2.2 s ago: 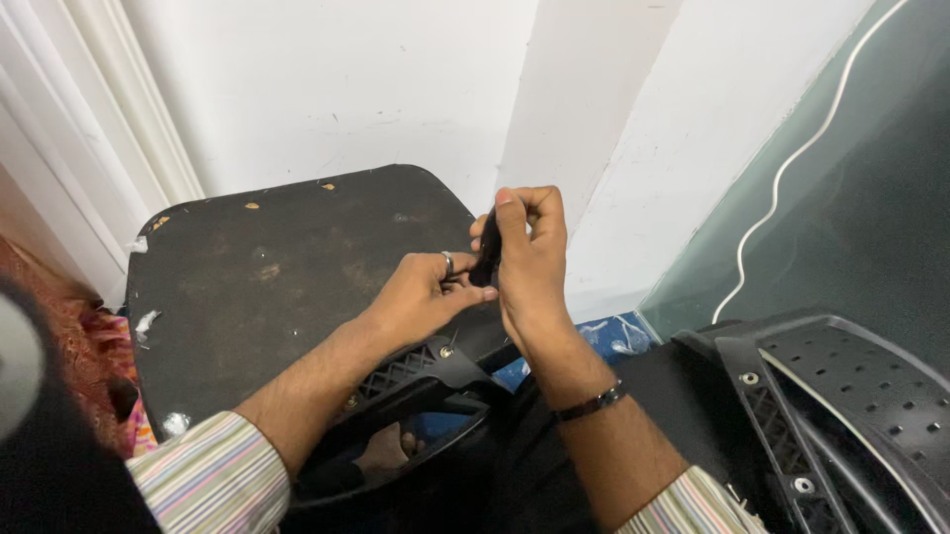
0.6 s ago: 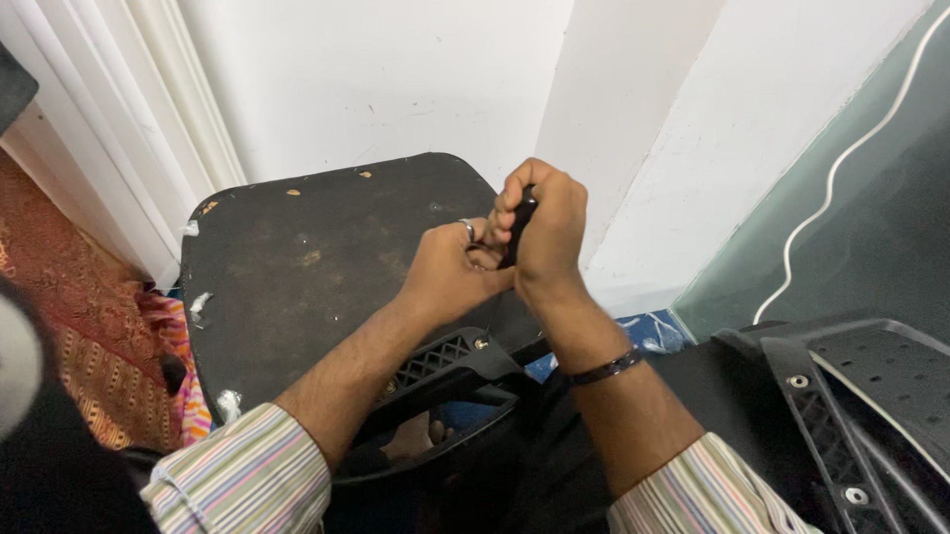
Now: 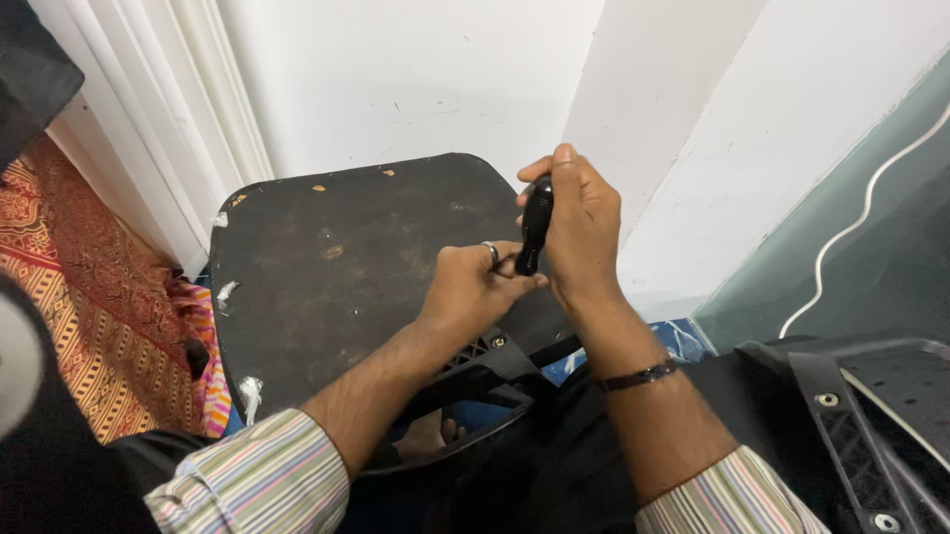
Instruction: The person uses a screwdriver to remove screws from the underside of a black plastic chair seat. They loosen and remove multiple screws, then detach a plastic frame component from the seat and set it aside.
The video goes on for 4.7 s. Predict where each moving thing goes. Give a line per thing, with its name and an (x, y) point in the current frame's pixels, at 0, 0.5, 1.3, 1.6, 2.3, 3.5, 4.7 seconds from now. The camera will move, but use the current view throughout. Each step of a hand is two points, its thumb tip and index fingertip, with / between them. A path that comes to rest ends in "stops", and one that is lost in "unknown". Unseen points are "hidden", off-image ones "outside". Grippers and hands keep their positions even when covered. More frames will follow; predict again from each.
right hand: (556, 150)/(522, 173) (533, 192)/(540, 163) (549, 204)/(547, 150) (549, 206)/(540, 163) (545, 214)/(554, 162) (560, 201)/(555, 160) (539, 192)/(555, 150)

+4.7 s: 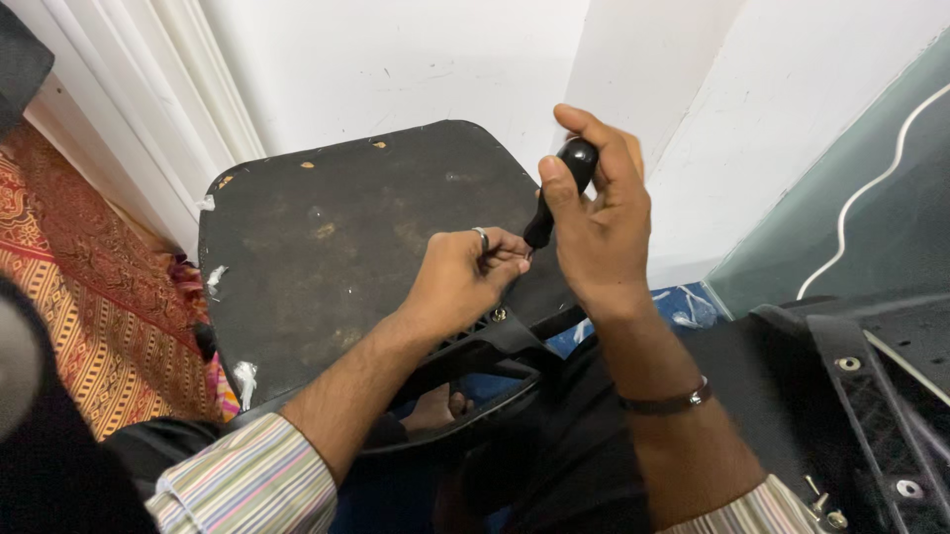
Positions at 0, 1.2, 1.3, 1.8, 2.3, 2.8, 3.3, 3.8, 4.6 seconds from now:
black-handled screwdriver: (534, 239) (527, 242) (535, 241) (528, 238) (525, 234) (531, 235) (463, 199) (336, 230) (335, 255)
left hand: (523, 263)/(526, 250) (531, 274)/(520, 259) (538, 273)/(528, 252) (533, 265)/(520, 260) (535, 264)/(539, 249) (530, 263)/(509, 260) (460, 222)/(452, 218) (344, 240)/(359, 239) (337, 267)/(349, 263)
right hand: (542, 160)/(559, 111) (553, 156)/(545, 130) (553, 158)/(558, 127) (541, 171)/(561, 131) (528, 169)/(564, 99) (551, 167)/(562, 112) (498, 279)/(512, 279) (494, 315)/(516, 320) (494, 306)/(489, 305)

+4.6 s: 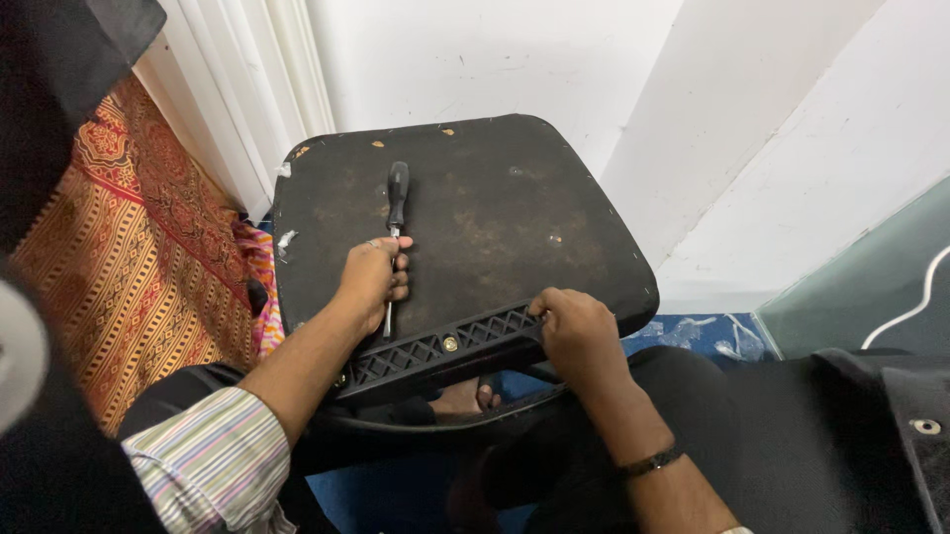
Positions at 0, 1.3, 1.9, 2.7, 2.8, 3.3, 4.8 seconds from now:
right hand: (546, 306)/(542, 304) (548, 311)/(540, 299) (553, 312)/(540, 314) (530, 314)/(536, 296) (534, 308)/(534, 299) (537, 314)/(536, 284) (546, 309)/(537, 311)

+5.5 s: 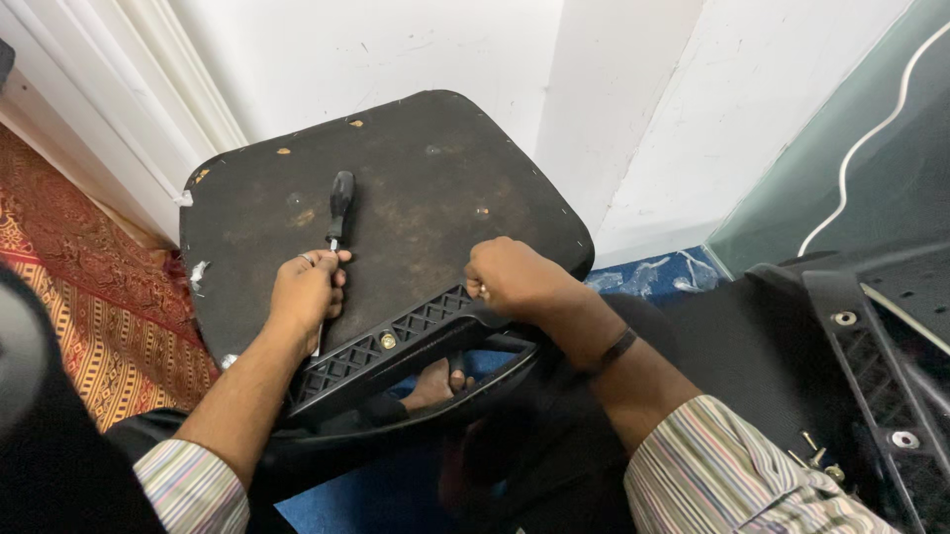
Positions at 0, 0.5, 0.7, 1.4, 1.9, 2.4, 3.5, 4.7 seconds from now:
black-handled screwdriver: (332, 246) (331, 247) (328, 232) (387, 212) (396, 224) (393, 233) (398, 248) (402, 241)
brass-coloured screw: (482, 291) (558, 321) (591, 334) (717, 385) stops
left hand: (333, 255)/(347, 257) (331, 256)/(344, 258) (326, 239)/(345, 240) (384, 234)/(410, 238) (402, 296)/(417, 292) (400, 296)/(413, 296) (402, 306)/(410, 302) (405, 309)/(415, 292)
right hand: (488, 290)/(487, 292) (656, 281)/(669, 276) (723, 384)/(737, 381) (468, 229)/(516, 145) (374, 172)/(386, 68) (376, 166)/(379, 93) (396, 127)/(372, 138) (394, 135)/(375, 112)

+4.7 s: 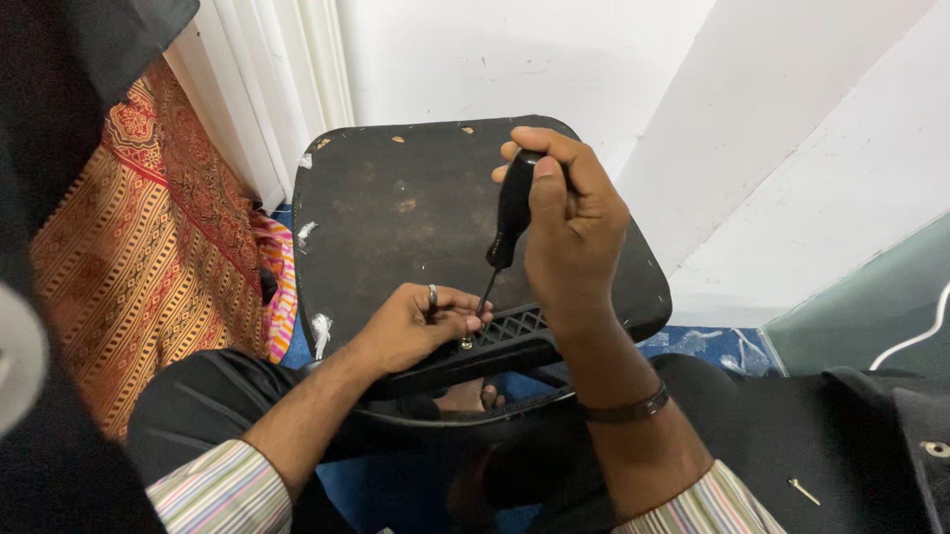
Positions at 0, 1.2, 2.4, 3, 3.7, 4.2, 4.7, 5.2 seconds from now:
black-handled screwdriver: (499, 261) (496, 254) (505, 254) (502, 255) (505, 258) (481, 240) (422, 220) (485, 228)
left hand: (475, 324)/(487, 309) (499, 283)/(479, 276) (508, 289)/(485, 274) (507, 290)/(490, 284) (504, 291)/(500, 276) (482, 256)/(483, 234) (418, 233)/(428, 235) (476, 245)/(495, 233)
right hand: (535, 164)/(521, 138) (504, 183)/(520, 125) (500, 176)/(526, 113) (494, 179)/(516, 118) (494, 177)/(514, 117) (533, 173)/(536, 123) (460, 341)/(473, 337) (501, 200)/(512, 162)

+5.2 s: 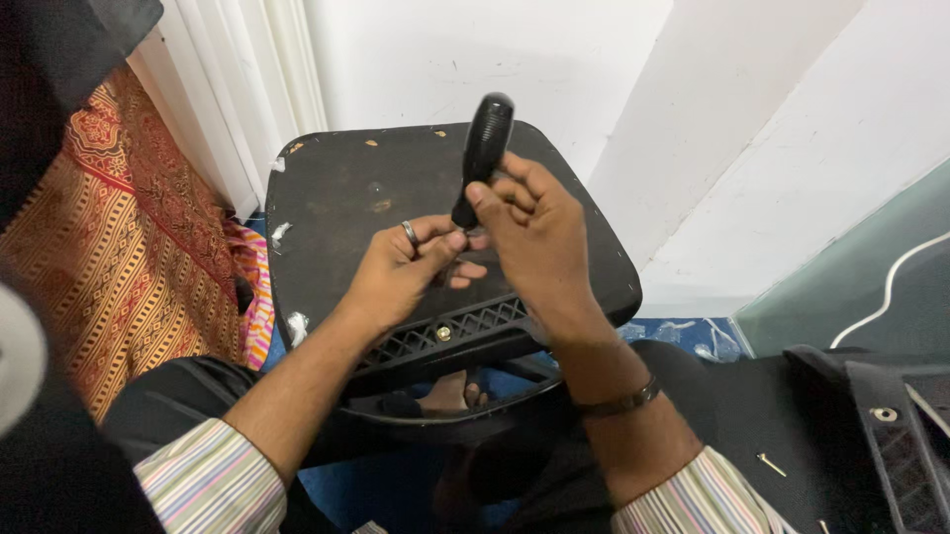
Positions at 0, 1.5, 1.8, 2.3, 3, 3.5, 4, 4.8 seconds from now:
black-handled screwdriver: (463, 223) (474, 237) (473, 237) (468, 240) (463, 227) (369, 214) (330, 228) (334, 232)
left hand: (455, 239)/(474, 228) (463, 300)/(461, 288) (464, 295)/(466, 286) (468, 292)/(466, 284) (464, 275)/(452, 266) (395, 256)/(394, 248) (357, 254)/(361, 243) (359, 257)/(363, 246)
right hand: (478, 195)/(488, 158) (470, 160)/(500, 95) (476, 164)/(493, 101) (491, 161)/(486, 98) (524, 170)/(527, 114) (439, 335)/(440, 327) (439, 332)/(444, 311) (453, 334)/(453, 335)

